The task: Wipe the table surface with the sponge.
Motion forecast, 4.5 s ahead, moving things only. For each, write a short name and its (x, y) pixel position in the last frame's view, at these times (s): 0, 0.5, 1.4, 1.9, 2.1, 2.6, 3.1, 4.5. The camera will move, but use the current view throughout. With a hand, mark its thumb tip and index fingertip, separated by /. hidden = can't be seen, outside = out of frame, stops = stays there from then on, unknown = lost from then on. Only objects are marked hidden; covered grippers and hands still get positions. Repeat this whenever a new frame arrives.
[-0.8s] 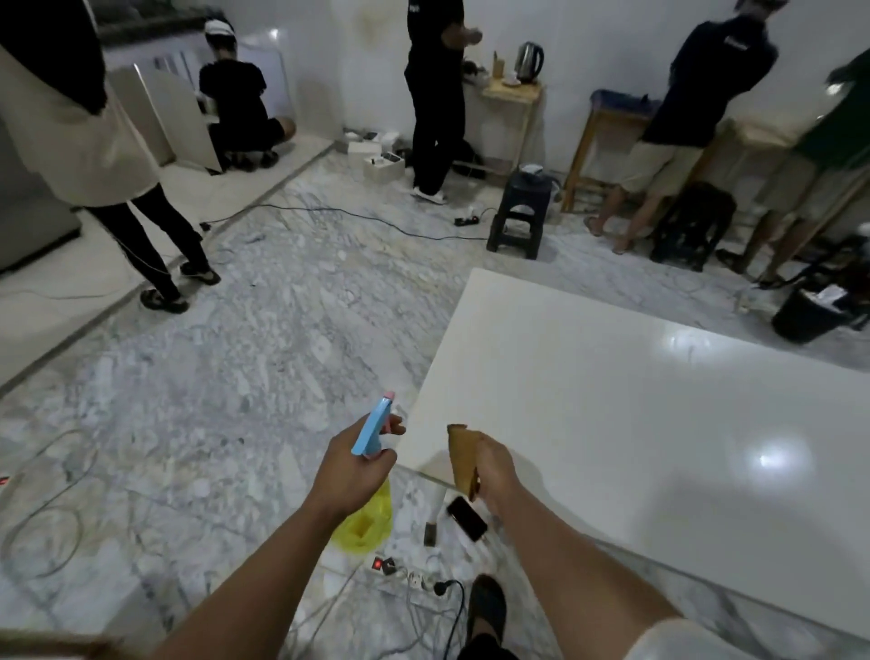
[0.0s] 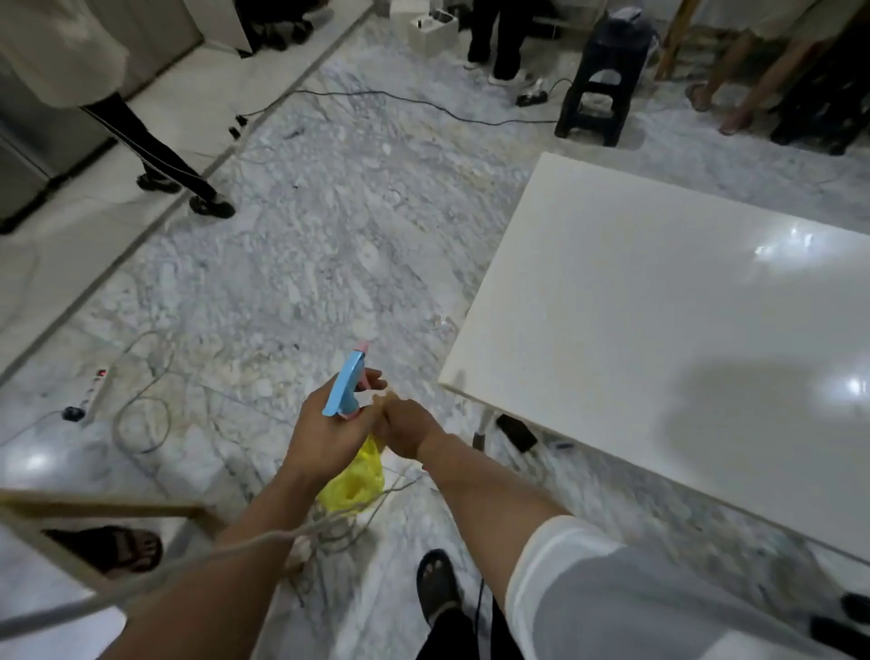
yellow spray bottle with blue trigger: (349, 442) (333, 436) (355, 425) (370, 419) (370, 426) (366, 433) (363, 448) (369, 438)
brown sponge cloth: (379, 425) (462, 392) (402, 426) (458, 277) (469, 313) (431, 508) (455, 392) (471, 331)
left hand: (374, 414)/(375, 391) (354, 404)/(357, 371) (372, 402)/(375, 375) (384, 394)/(388, 365) (382, 404)/(384, 374) (380, 408)/(382, 382) (379, 420)/(381, 394) (381, 413)/(383, 386)
right hand: (373, 418)/(378, 424) (480, 375)/(459, 386) (408, 414)/(398, 428) (474, 276)/(465, 280) (466, 343)/(458, 340) (435, 475)/(436, 485) (467, 379)/(467, 371) (485, 341)/(469, 327)

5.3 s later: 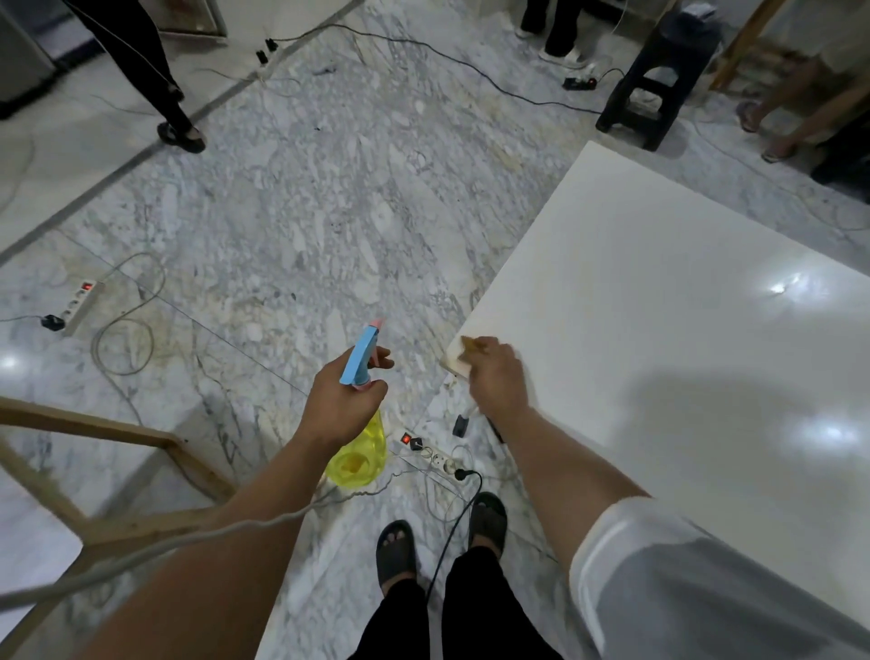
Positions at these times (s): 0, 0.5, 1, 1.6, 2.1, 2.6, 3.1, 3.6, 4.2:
yellow spray bottle with blue trigger: (357, 416) (347, 419) (337, 422) (618, 442) outside outside outside outside outside
brown sponge cloth: (470, 348) (513, 313) (390, 412) (776, 410) outside outside outside outside outside
left hand: (374, 391)/(384, 360) (363, 395)/(371, 358) (359, 394)/(362, 372) (669, 427)/(699, 395) outside outside outside outside outside
right hand: (480, 372)/(463, 354) (517, 327)/(510, 309) (400, 424)/(386, 421) (766, 414)/(750, 388) outside outside outside outside outside

